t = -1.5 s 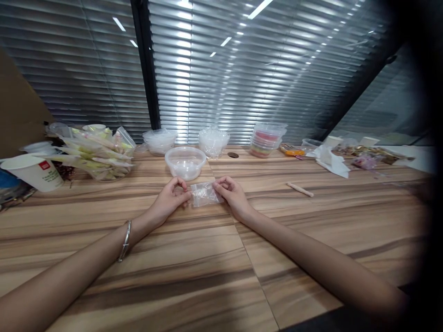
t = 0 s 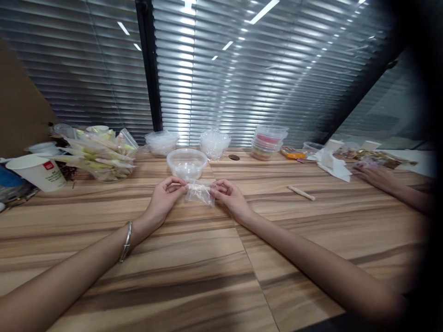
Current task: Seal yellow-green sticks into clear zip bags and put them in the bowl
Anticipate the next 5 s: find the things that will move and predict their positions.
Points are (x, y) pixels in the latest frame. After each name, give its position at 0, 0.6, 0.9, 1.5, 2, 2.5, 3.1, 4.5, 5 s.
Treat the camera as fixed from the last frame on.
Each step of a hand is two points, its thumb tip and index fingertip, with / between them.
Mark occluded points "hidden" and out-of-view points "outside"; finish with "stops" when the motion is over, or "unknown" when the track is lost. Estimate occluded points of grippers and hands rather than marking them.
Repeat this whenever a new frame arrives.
small clear zip bag: (200, 194) (205, 192) (204, 193) (204, 195) (203, 195) (203, 195) (200, 199) (194, 199) (184, 186)
pale yellow-green stick: (199, 186) (206, 187) (208, 188) (207, 191) (207, 190) (206, 193) (205, 198) (194, 202) (183, 190)
pale yellow-green stick: (301, 193) (301, 193) (301, 193) (301, 193) (301, 193) (301, 193) (301, 193) hidden (233, 177)
left hand: (189, 188)/(185, 185) (194, 192)/(193, 189) (194, 196)/(191, 190) (196, 199)/(193, 182) (195, 194)/(198, 191) (198, 201)/(198, 192) (197, 205)/(198, 196) (192, 187)/(192, 184) (178, 176)/(179, 177)

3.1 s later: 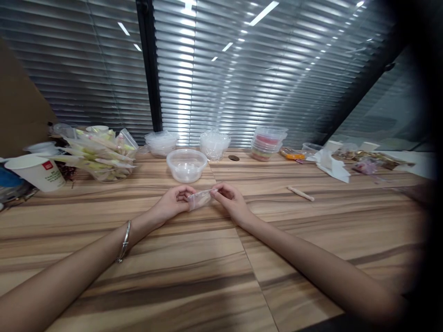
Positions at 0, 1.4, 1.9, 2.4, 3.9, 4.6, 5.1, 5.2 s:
small clear zip bag: (200, 199) (194, 199) (183, 186) (178, 185) (174, 205) stops
pale yellow-green stick: (204, 198) (193, 203) (183, 190) (176, 189) (168, 208) stops
pale yellow-green stick: (300, 193) hidden (233, 177) (186, 171) (171, 194) (168, 194) (163, 196) (161, 196)
left hand: (197, 206)/(197, 196) (191, 188)/(191, 184) (178, 176)/(179, 177) (169, 172)/(181, 173) (170, 187)/(181, 186) stops

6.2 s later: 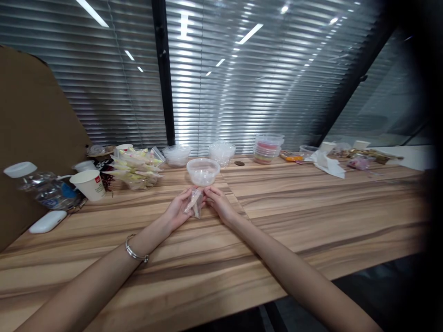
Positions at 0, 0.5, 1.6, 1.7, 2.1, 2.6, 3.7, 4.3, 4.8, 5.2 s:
small clear zip bag: (197, 203) (198, 205) (208, 207) (208, 208) (209, 210) (209, 212) (208, 208) (207, 204) stops
pale yellow-green stick: (196, 207) (200, 210) (211, 211) (212, 212) (212, 213) hidden (211, 210) (204, 208) stops
pale yellow-green stick: (193, 201) (196, 206) (207, 209) (208, 210) (209, 212) (209, 214) (208, 210) stops
left hand: (193, 191)/(197, 187) (197, 191)/(201, 191) (209, 209)/(206, 195) (208, 209)/(207, 195) (209, 210)/(208, 202) (210, 211)/(211, 205) (208, 205)/(209, 194) (201, 195)/(201, 198) (199, 196)/(196, 199) (200, 193)/(199, 197)

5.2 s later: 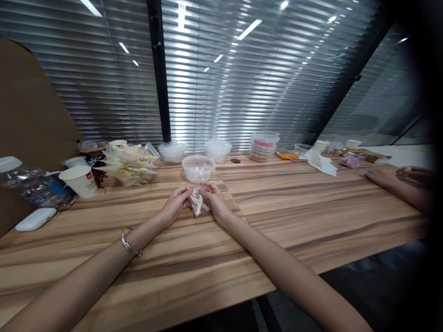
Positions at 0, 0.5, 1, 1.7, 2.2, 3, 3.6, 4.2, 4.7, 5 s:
left hand: (194, 190)/(194, 194) (195, 191)/(195, 189) (195, 192)/(196, 188) (197, 194)/(197, 191) (195, 191)/(196, 187) (198, 198)/(197, 194) (199, 196)/(199, 184) (198, 197)/(195, 189) (198, 198)/(193, 193) (198, 198)/(193, 194)

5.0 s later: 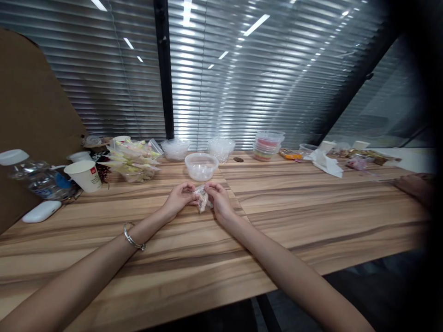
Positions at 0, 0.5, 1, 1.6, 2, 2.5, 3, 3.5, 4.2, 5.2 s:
right hand: (206, 187)/(209, 186) (207, 187)/(209, 186) (206, 187)/(208, 185) (206, 188)/(208, 186) (206, 188)/(207, 186) (207, 187)/(208, 186) (200, 191)/(203, 183) (197, 193)/(202, 184) stops

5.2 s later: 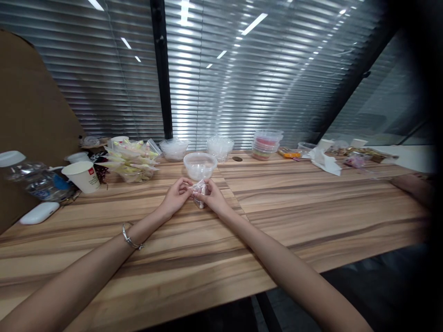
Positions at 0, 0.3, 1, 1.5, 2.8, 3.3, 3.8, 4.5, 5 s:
pale yellow-green stick: (202, 195) (201, 197) (202, 199) (202, 201) (199, 204) (198, 204) (197, 205) (198, 207) (200, 200)
right hand: (195, 193)/(200, 185) (198, 188)/(200, 186) (198, 190)/(198, 191) (197, 191)/(197, 191) (199, 189)/(199, 192) (199, 190)/(197, 193) (197, 189)/(197, 192) (196, 192)/(198, 194) (203, 186)/(203, 189)

